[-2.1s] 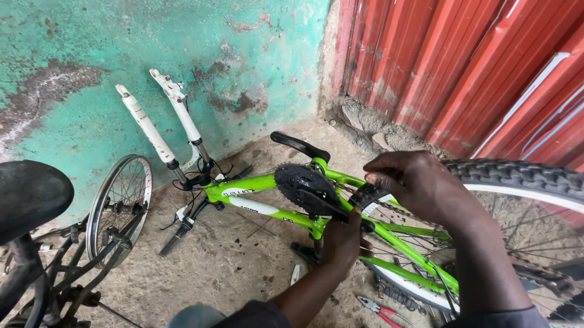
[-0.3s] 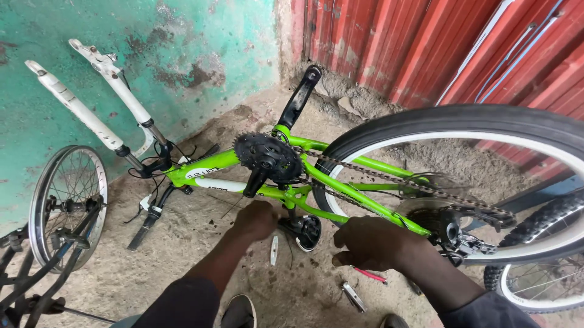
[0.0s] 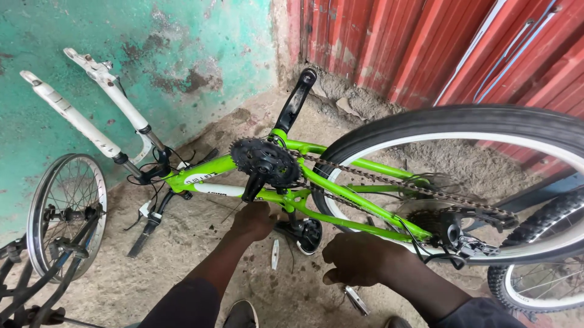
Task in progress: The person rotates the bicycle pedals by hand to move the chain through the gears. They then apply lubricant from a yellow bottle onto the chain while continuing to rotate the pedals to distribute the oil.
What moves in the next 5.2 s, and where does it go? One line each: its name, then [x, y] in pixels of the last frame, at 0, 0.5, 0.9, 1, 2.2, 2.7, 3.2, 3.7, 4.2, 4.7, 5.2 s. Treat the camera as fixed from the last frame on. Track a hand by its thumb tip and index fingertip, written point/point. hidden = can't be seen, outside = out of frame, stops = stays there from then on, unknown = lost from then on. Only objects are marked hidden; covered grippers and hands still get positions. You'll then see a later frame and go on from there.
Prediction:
green bicycle: [312, 177] [316, 176] [316, 176] [316, 176] [318, 178] [319, 178] [321, 178] [318, 176] [322, 177] stops
left hand: [277, 214]/[277, 213] [246, 201]/[258, 195] [220, 147]/[209, 146] [228, 141]/[208, 136] [282, 210]/[284, 200] [205, 148]/[188, 142] [324, 191]/[338, 180] [241, 184]/[244, 179] [305, 166]/[300, 138] [309, 204]/[319, 190] [319, 186]/[322, 184]
right hand: [324, 279]/[341, 270] [315, 281]/[317, 264] [329, 280]/[332, 263] [330, 280]/[333, 264] [304, 217]/[309, 203] [308, 228]/[311, 214] [333, 231]/[343, 229] [341, 233]/[348, 230] [345, 236]/[353, 233] [348, 232]/[359, 227] [350, 223]/[364, 216]

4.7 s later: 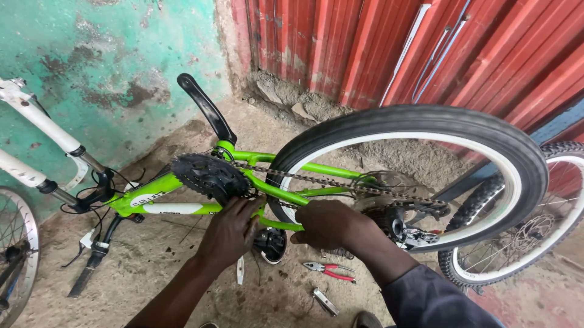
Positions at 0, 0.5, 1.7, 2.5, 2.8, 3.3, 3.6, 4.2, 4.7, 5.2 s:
green bicycle: [267, 189] [269, 189] [267, 186] [265, 183] [254, 163] [260, 156] [259, 155] [247, 157] stops
black bicycle crankset: [210, 175] [209, 174] [222, 175] [225, 175] [215, 158] [222, 152] [221, 151] [199, 155] stops
yellow lubricant bottle with red cap: hidden hidden hidden hidden [427, 237] [427, 237] [427, 237] [427, 237] [427, 237] [413, 232]
left hand: [256, 215]/[265, 199] [261, 196]/[264, 194] [208, 146]/[200, 144] [202, 138]/[198, 148] [180, 115]/[182, 129] [193, 118]/[192, 120] [195, 119]/[194, 123] [339, 185]/[340, 178] [374, 242]/[376, 226] [340, 259]/[341, 249]
right hand: [295, 239]/[307, 232] [297, 229]/[312, 220] [299, 186]/[287, 212] [312, 193]/[300, 196] [301, 167]/[287, 176] [305, 156]/[292, 163] [284, 157]/[277, 169] [329, 216]/[323, 232] [408, 243]/[433, 262] [402, 230]/[416, 236]

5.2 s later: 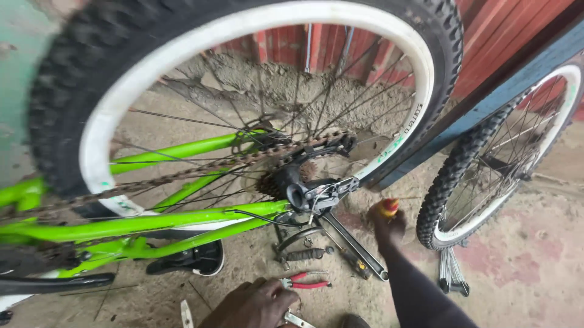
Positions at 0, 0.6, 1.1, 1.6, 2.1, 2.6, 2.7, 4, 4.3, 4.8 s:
black bicycle crankset: [23, 264] [23, 264] [23, 264] [23, 264] [23, 264] [23, 264] [23, 264] [23, 264] [23, 264] outside
yellow lubricant bottle with red cap: [386, 211] outside outside outside outside outside outside outside outside [1, 211]
right hand: [372, 211]/[390, 211] outside/[146, 312] [83, 312]/[161, 215] [45, 319]/[102, 226] outside/[63, 258] outside/[64, 261] outside/[63, 261] outside/[7, 273] [24, 238]/[100, 165] [23, 189]/[139, 128]

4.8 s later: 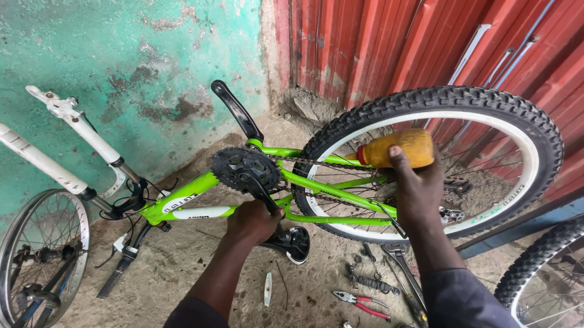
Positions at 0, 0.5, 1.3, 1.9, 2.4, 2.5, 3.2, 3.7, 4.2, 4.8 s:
yellow lubricant bottle with red cap: [397, 150] [374, 152] [399, 154] [420, 155] [377, 166] [376, 166] [354, 150] [345, 152] [362, 152] [389, 155]
left hand: [282, 209]/[266, 223] [291, 209]/[272, 229] [309, 197]/[304, 213] [330, 184]/[324, 189] [340, 178]/[341, 166] [341, 178]/[340, 170] [295, 170]/[282, 169] [297, 181]/[290, 179] [305, 184]/[298, 175] [287, 211]/[274, 223]
right hand: [392, 148]/[407, 143] [364, 145]/[385, 145] [388, 148]/[412, 150] [408, 140]/[423, 149] [387, 149]/[376, 161] [387, 149]/[375, 160] [349, 146]/[363, 146] [334, 152]/[357, 145] [349, 149]/[372, 145] [378, 146]/[397, 150]

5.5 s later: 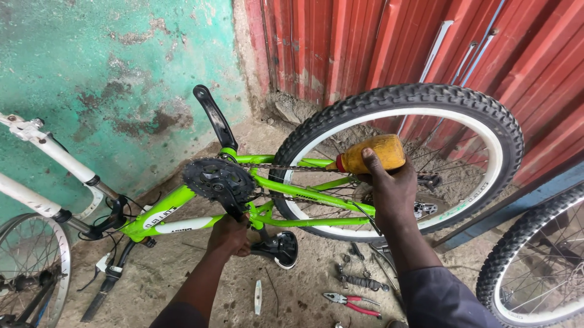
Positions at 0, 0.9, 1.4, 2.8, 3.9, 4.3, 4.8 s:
yellow lubricant bottle with red cap: [372, 155] [368, 155] [363, 155] [353, 157] [349, 155] stops
left hand: [257, 213]/[247, 229] [180, 191]/[177, 196] [168, 155]/[132, 157] [271, 214]/[273, 218] [202, 183]/[203, 189] [211, 175]/[180, 172] [244, 191]/[252, 178]
right hand: [362, 143]/[376, 151] [356, 144]/[375, 153] [350, 146]/[373, 152] [342, 148]/[364, 151] [338, 146]/[359, 153] stops

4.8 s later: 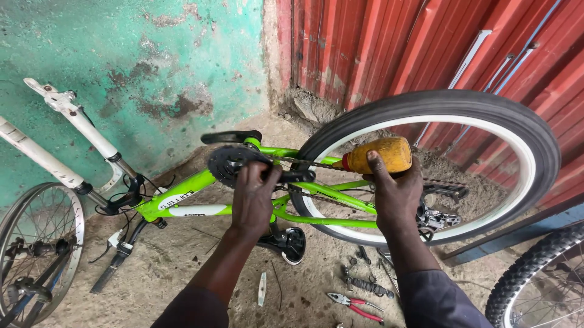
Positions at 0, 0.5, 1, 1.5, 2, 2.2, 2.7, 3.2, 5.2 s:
black bicycle crankset: [240, 168] [241, 170] [242, 171] [244, 172] [243, 169] [241, 171] [240, 171] [239, 167] [213, 161]
yellow lubricant bottle with red cap: [379, 156] [372, 157] [370, 159] [369, 157] [364, 156] [363, 157] [364, 158] [432, 168] [455, 271]
left hand: [268, 181]/[278, 169] [296, 191]/[299, 204] [291, 200]/[292, 215] [215, 202]/[213, 207] [161, 153]/[155, 151] [192, 135]/[180, 127] [314, 208]/[315, 206] [246, 217]/[242, 225] [211, 152]/[203, 136]
right hand: [369, 147]/[387, 155] [363, 146]/[381, 156] [364, 148]/[380, 158] [360, 146]/[378, 154] [354, 147]/[375, 154] [353, 147]/[373, 154] [362, 152]/[385, 152] [446, 165]/[453, 159] [428, 290]/[427, 282]

